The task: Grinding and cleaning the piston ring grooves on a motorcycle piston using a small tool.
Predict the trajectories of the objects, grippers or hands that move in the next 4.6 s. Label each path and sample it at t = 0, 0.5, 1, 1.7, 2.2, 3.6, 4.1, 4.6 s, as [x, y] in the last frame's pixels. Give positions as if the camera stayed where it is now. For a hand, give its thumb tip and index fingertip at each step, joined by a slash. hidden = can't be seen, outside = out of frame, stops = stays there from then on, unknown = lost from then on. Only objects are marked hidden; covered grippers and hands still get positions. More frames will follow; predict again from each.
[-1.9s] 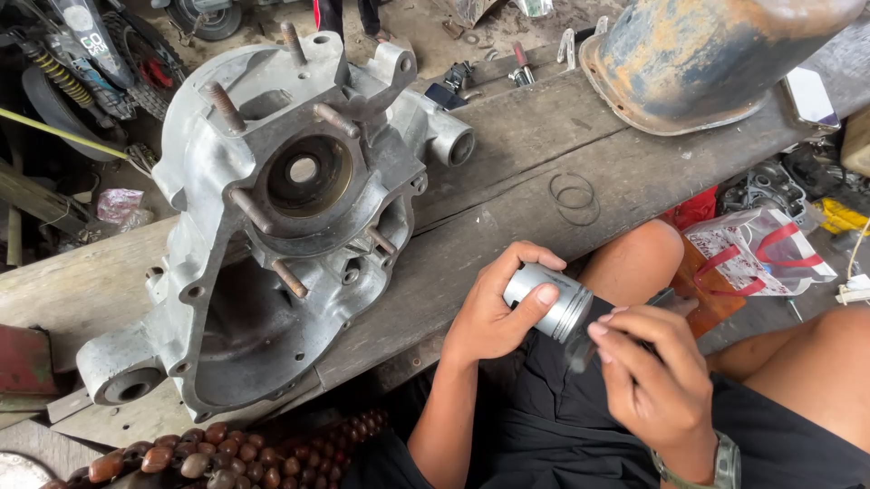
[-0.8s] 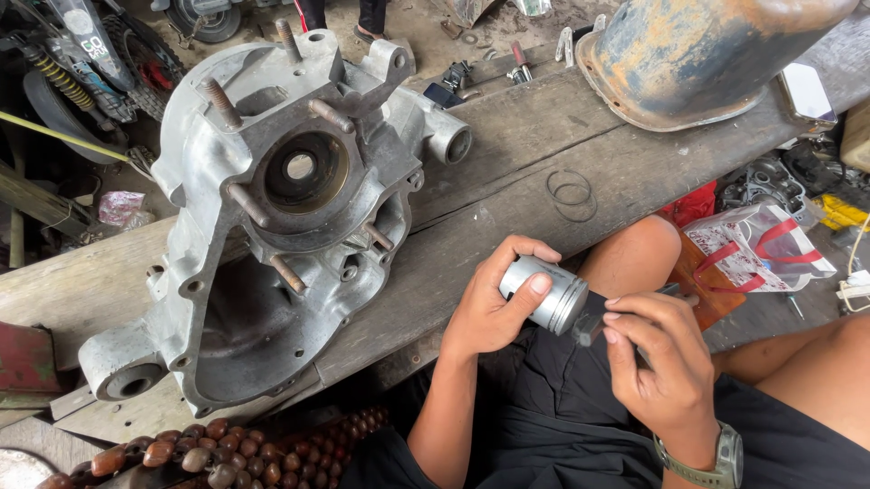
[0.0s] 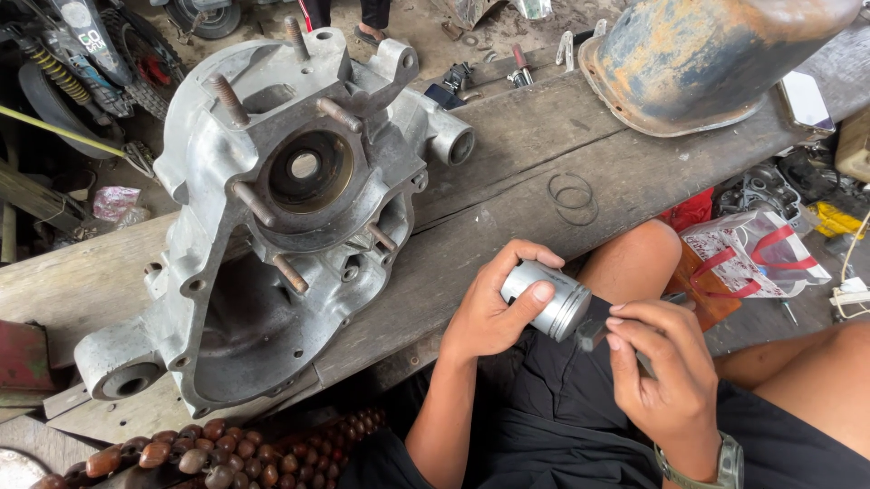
right hand: [611, 334]/[616, 325] [610, 336]/[612, 325] [619, 331]/[622, 317] [618, 328]/[620, 314] [605, 335]/[604, 324] [608, 327]/[608, 317] [623, 323]/[621, 307] [604, 334]/[603, 326]

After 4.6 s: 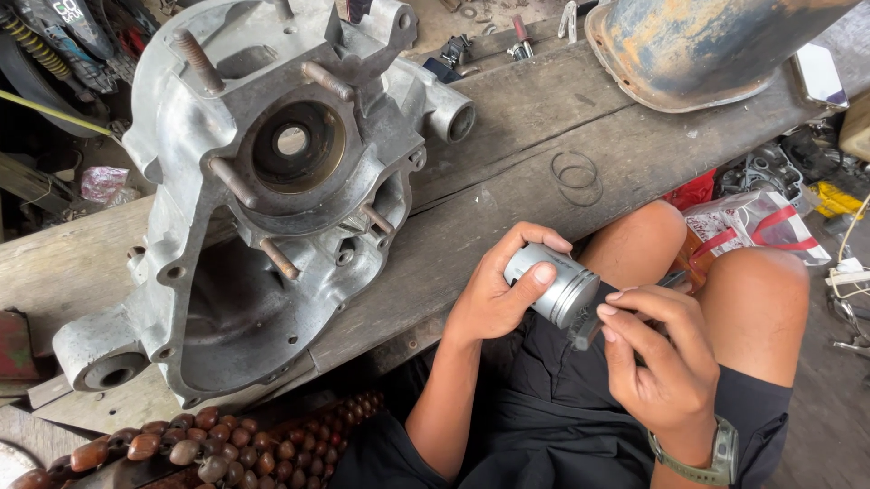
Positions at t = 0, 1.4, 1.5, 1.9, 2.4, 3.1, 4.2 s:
small black toothbrush-style brush: [628, 312] [651, 304] [663, 302] [672, 304] stops
right hand: [606, 321]/[605, 312] [635, 312]/[615, 304] [639, 307]/[622, 299] [653, 306]/[637, 294] [658, 308]/[637, 295] [654, 315]/[633, 303] [646, 312]/[632, 309]

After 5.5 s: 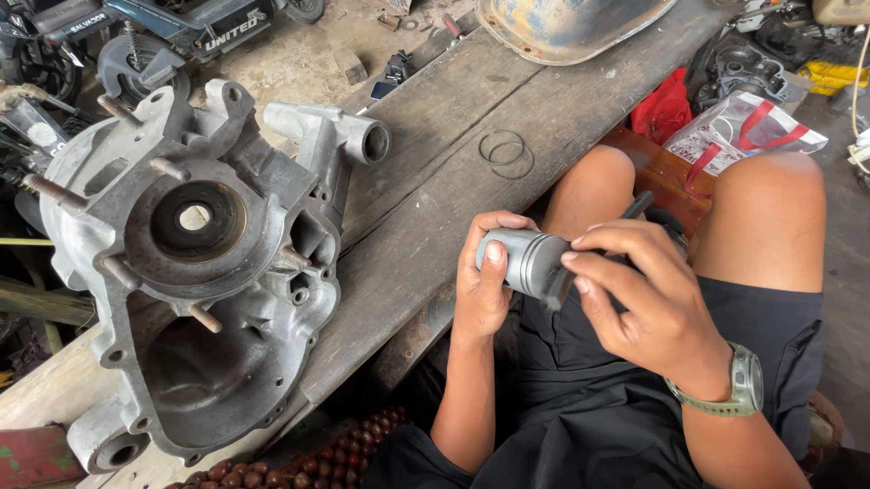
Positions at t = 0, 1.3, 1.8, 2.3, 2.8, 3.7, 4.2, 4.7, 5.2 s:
silver motorcycle piston: [522, 261] hidden hidden hidden [467, 232] [469, 239] [494, 244] stops
small black toothbrush-style brush: [598, 250] [471, 372] [491, 340] [508, 304] [599, 226] [635, 228] [603, 250] [587, 256] [598, 244]
right hand: [581, 277]/[571, 259] [501, 376]/[463, 366] [526, 334]/[505, 332] [522, 318]/[492, 304] [589, 231]/[594, 218] [627, 239]/[636, 219] [577, 265]/[575, 251] [566, 273]/[555, 258] [582, 260]/[570, 246]

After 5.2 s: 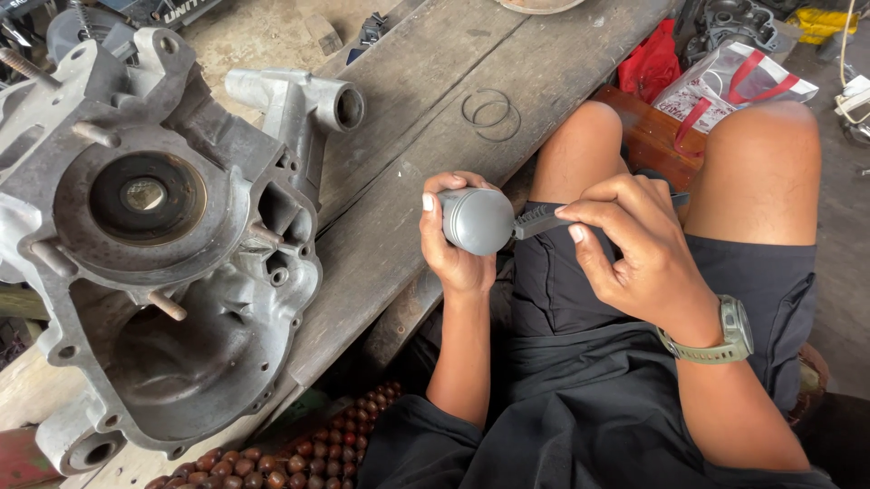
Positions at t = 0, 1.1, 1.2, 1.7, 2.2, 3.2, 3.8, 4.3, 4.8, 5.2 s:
small black toothbrush-style brush: [593, 212] [596, 213] [592, 218] [597, 212] [594, 211] [606, 202] [594, 216] [623, 200] [592, 223] [590, 228]
right hand: [576, 231]/[562, 216] [581, 235]/[553, 217] [578, 242]/[550, 220] [583, 237]/[552, 219] [580, 233]/[549, 217] [587, 229]/[554, 210] [581, 236]/[546, 224] [603, 222]/[568, 206] [582, 241]/[548, 230] [578, 246]/[547, 234]

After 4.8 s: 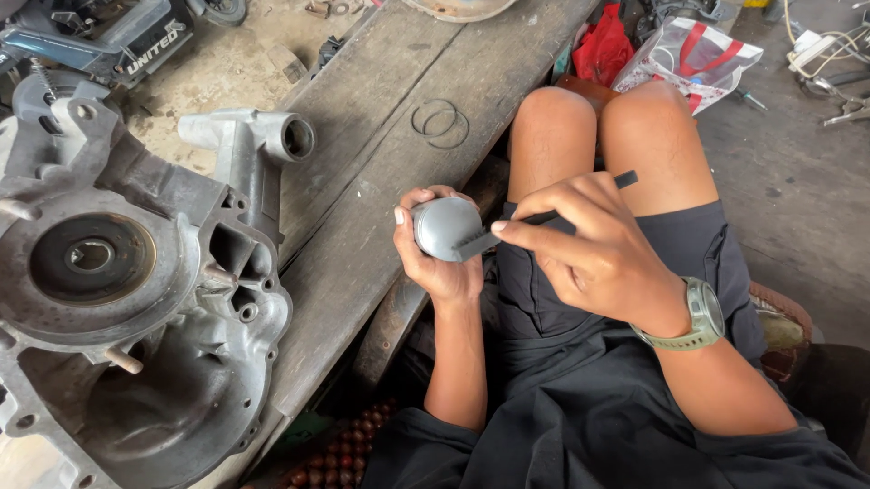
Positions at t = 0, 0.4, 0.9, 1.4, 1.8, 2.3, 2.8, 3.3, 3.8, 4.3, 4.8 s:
small black toothbrush-style brush: [542, 217] [541, 222] [572, 189] [555, 210] [543, 219] [555, 207] [553, 206] [543, 216] [566, 193] [543, 219] [556, 212]
right hand: [537, 236]/[500, 230] [534, 241]/[500, 234] [558, 216]/[517, 209] [549, 229]/[508, 223] [540, 236]/[501, 235] [548, 230]/[510, 228] [545, 230]/[506, 222] [538, 234]/[501, 231] [555, 216]/[517, 211] [541, 235]/[502, 233] [543, 231]/[509, 229]

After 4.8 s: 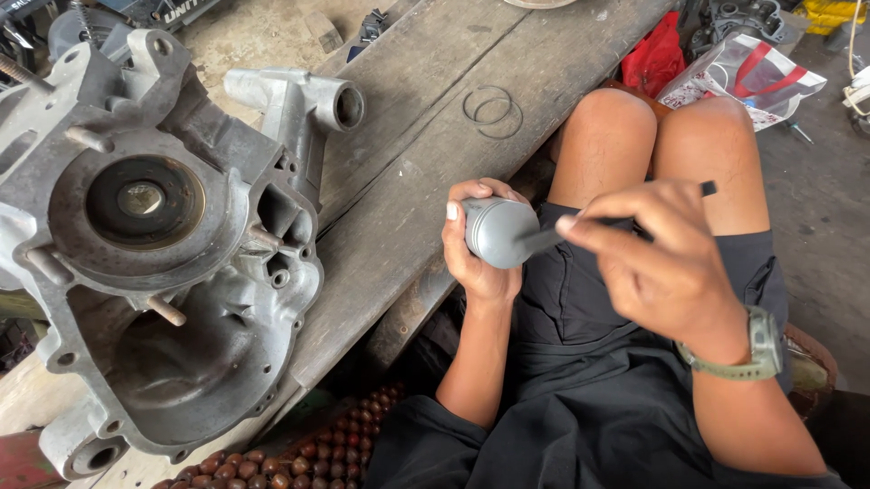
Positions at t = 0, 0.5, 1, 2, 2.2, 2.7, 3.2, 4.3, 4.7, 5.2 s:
silver motorcycle piston: [500, 231] [500, 233] [503, 228] [502, 236] [506, 235] [506, 239] [508, 235] [536, 230] [531, 238] [526, 242]
small black toothbrush-style brush: [616, 219] [635, 199] [604, 225] [630, 213] [603, 234] [634, 216] [606, 235] [636, 221] [638, 223] [653, 206]
left hand: [453, 209]/[486, 192] [452, 210]/[485, 193] [453, 207]/[486, 191] [454, 211]/[488, 195] [458, 211]/[491, 195] [463, 215]/[495, 201] [462, 216]/[492, 197] [514, 230]/[520, 180] [498, 216]/[518, 199] [498, 221]/[509, 204]
right hand: [596, 238]/[563, 230] [615, 224]/[579, 213] [593, 236]/[558, 230] [608, 229]/[571, 224] [585, 247]/[552, 240] [612, 232]/[575, 226] [598, 246]/[561, 235] [635, 237]/[597, 229] [620, 238]/[589, 235] [635, 225]/[603, 219]

